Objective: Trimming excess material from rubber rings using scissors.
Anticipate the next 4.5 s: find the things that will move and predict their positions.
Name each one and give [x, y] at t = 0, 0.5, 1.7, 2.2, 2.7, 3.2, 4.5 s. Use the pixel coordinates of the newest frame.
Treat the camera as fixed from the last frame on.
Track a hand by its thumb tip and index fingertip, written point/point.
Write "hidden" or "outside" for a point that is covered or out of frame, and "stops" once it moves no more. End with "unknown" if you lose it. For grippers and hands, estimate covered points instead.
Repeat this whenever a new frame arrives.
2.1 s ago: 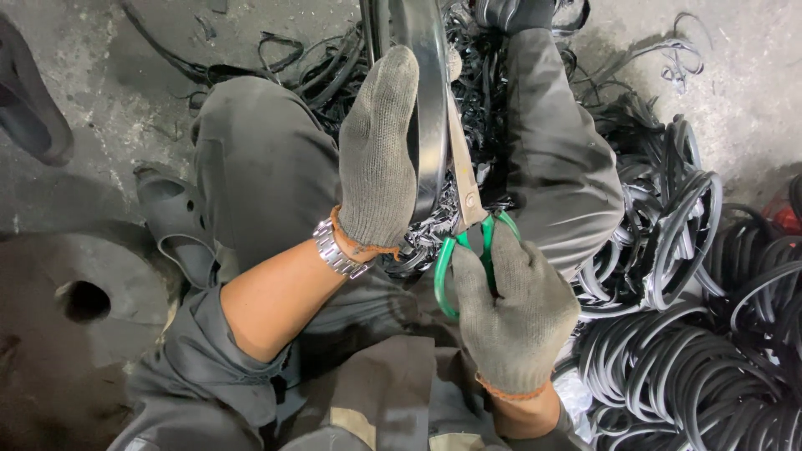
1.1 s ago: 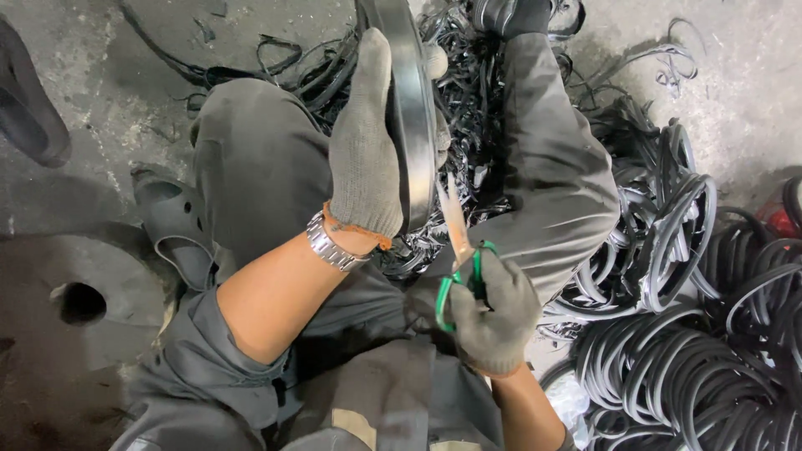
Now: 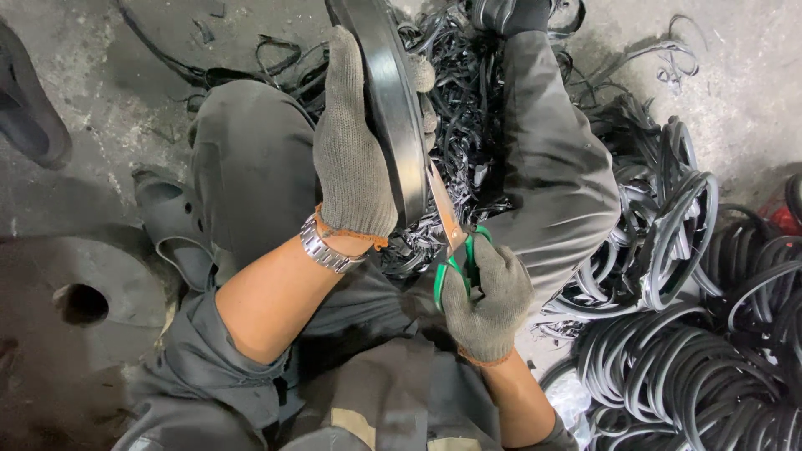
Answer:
green-handled scissors: [455, 238] [445, 244] [447, 233] [503, 179] [446, 238] [442, 230] [453, 232]
black rubber ring: [392, 106] [389, 110] [391, 104] [418, 112] [408, 108] [394, 113] [392, 109]
left hand: [335, 45]/[410, 65] [335, 35]/[414, 58] [341, 59]/[410, 51] [387, 61]/[454, 84] [370, 47]/[432, 84] [348, 52]/[407, 69] [350, 57]/[397, 55]
right hand: [447, 265]/[467, 244] [439, 273]/[465, 243] [438, 266]/[474, 238] [488, 208]/[509, 181] [439, 272]/[473, 233] [426, 261]/[468, 226] [444, 262]/[469, 231]

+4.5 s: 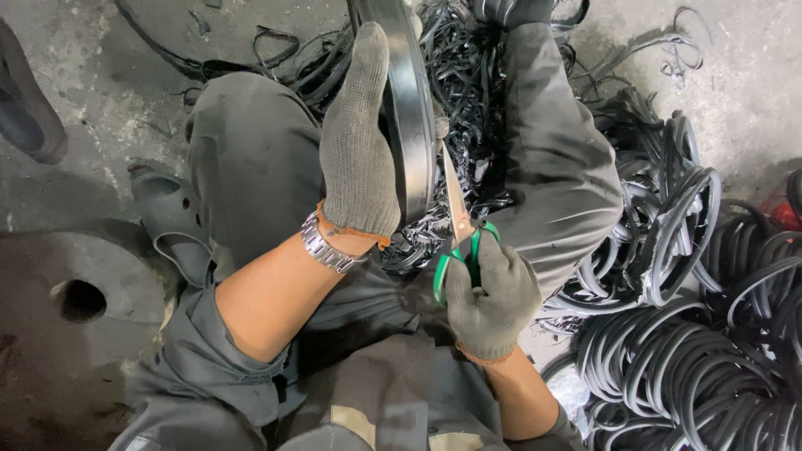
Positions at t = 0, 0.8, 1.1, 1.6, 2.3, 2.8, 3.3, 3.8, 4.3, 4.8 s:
green-handled scissors: [462, 229] [453, 239] [452, 238] [454, 233] [459, 224] [465, 209] [522, 169] [500, 245] [454, 251] [451, 245]
black rubber ring: [407, 100] [394, 100] [394, 99] [401, 98] [411, 91] [421, 91] [430, 105] [426, 106] [404, 101] [405, 101]
left hand: [367, 43]/[415, 43] [332, 23]/[414, 41] [337, 27]/[409, 57] [348, 62]/[403, 61] [375, 58]/[426, 36] [406, 76]/[422, 55] [408, 57]/[467, 77] [396, 43]/[455, 70] [359, 23]/[422, 58] [364, 29]/[429, 63]
right hand: [451, 260]/[479, 229] [445, 267]/[477, 236] [443, 264]/[477, 235] [441, 262]/[476, 235] [447, 261]/[487, 230] [451, 248]/[493, 220] [515, 197]/[523, 178] [500, 271]/[511, 241] [448, 281]/[474, 252] [439, 273]/[472, 246]

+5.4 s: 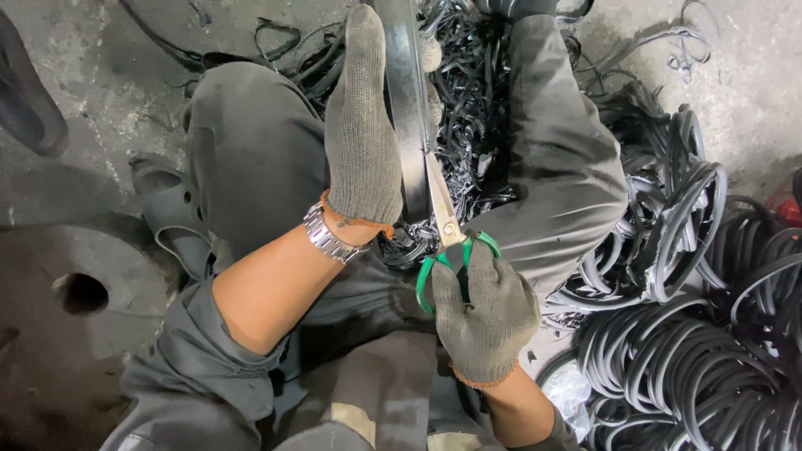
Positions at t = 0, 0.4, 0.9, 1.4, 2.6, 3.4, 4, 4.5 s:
green-handled scissors: [450, 232] [452, 232] [447, 217] [449, 217] [447, 232] [450, 225] [470, 202] [554, 156]
black rubber ring: [406, 98] [407, 98] [410, 96] [409, 94] [404, 98] [410, 94] [434, 92] [451, 110]
left hand: [361, 29]/[419, 50] [358, 32]/[421, 54] [363, 37]/[424, 55] [371, 49]/[417, 48] [355, 63]/[397, 46] [386, 71]/[387, 33] [405, 50]/[452, 43] [430, 66]/[478, 95]
right hand: [438, 266]/[473, 236] [437, 264]/[477, 231] [430, 250]/[471, 221] [434, 253]/[475, 220] [436, 261]/[471, 233] [437, 262]/[474, 233] [451, 237]/[495, 209] [546, 183]/[558, 169]

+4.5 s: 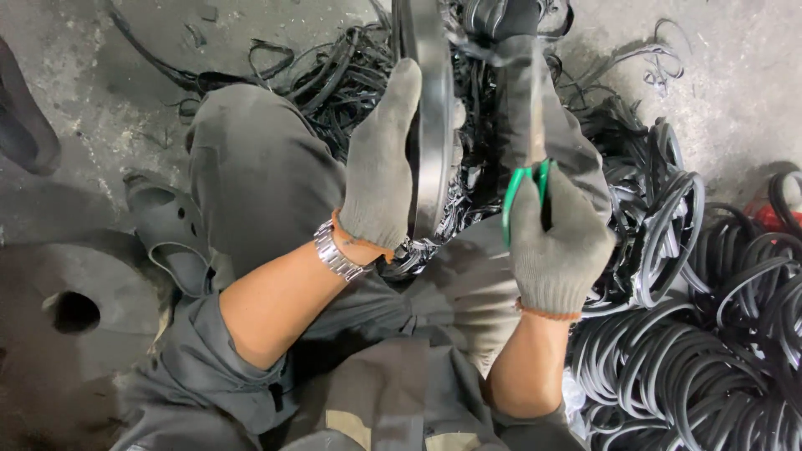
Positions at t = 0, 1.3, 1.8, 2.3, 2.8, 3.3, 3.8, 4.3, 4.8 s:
green-handled scissors: [536, 153] [434, 221] [441, 221] [441, 235] [442, 231] [440, 229] [439, 229] [438, 220] [448, 190]
black rubber ring: [432, 113] [389, 108] [390, 106] [380, 105] [385, 109] [389, 106] [387, 105] [389, 105] [394, 109]
left hand: [409, 71]/[458, 97] [335, 66]/[384, 53] [336, 67]/[390, 58] [327, 52]/[387, 69] [327, 43]/[400, 50] [342, 51]/[405, 54] [351, 71]/[390, 65] [349, 71]/[384, 51] [367, 69]/[392, 45]
right hand: [530, 179]/[542, 165] [420, 255]/[458, 216] [432, 254]/[460, 222] [432, 267]/[463, 227] [430, 261]/[465, 224] [429, 261]/[463, 230] [428, 261]/[463, 227] [426, 257]/[462, 224] [443, 228]/[461, 195]

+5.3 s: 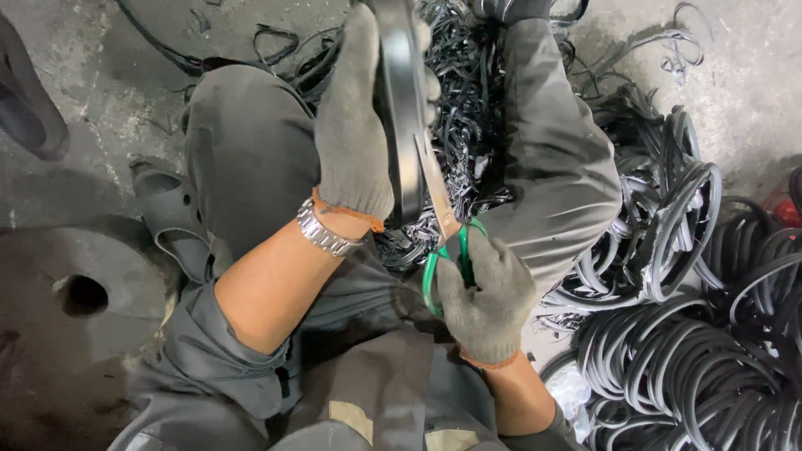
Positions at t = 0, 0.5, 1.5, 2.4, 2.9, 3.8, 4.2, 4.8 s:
green-handled scissors: [449, 225] [442, 233] [452, 220] [465, 192] [446, 226] [445, 208] [488, 186] [640, 197]
black rubber ring: [402, 103] [402, 94] [418, 96] [414, 92] [399, 91] [403, 91] [409, 72] [480, 112]
left hand: [363, 10]/[423, 27] [348, 24]/[414, 55] [375, 21]/[429, 44] [380, 41]/[446, 66] [352, 17]/[419, 41] [363, 38]/[425, 59] [404, 29]/[442, 61] [317, 75]/[366, 98]
right hand: [443, 256]/[463, 229] [432, 265]/[461, 234] [436, 254]/[467, 227] [461, 226]/[479, 206] [441, 258]/[466, 229] [427, 241]/[463, 211] [480, 214]/[493, 191] [611, 232]/[581, 191]

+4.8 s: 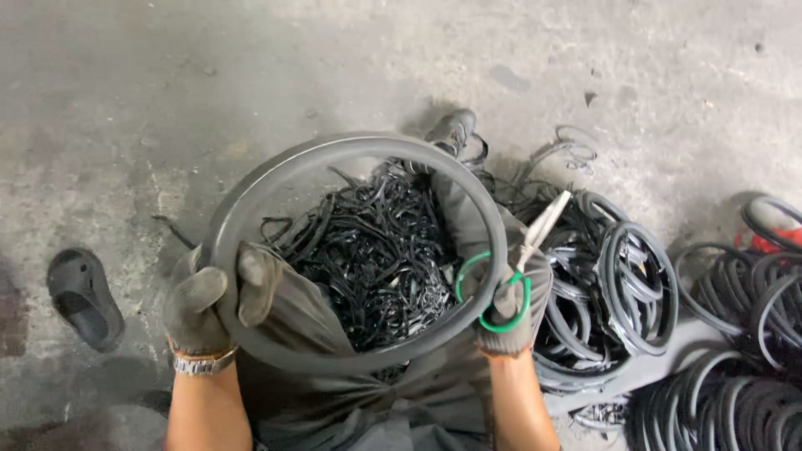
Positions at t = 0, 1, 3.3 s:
green-handled scissors: [520, 261] [463, 272] [577, 294]
black rubber ring: [357, 253] [312, 240] hidden
left hand: [222, 278]/[263, 277] [399, 241]/[384, 235] unknown
right hand: [510, 295]/[484, 272] [451, 276]/[454, 269] [561, 294]/[592, 305]

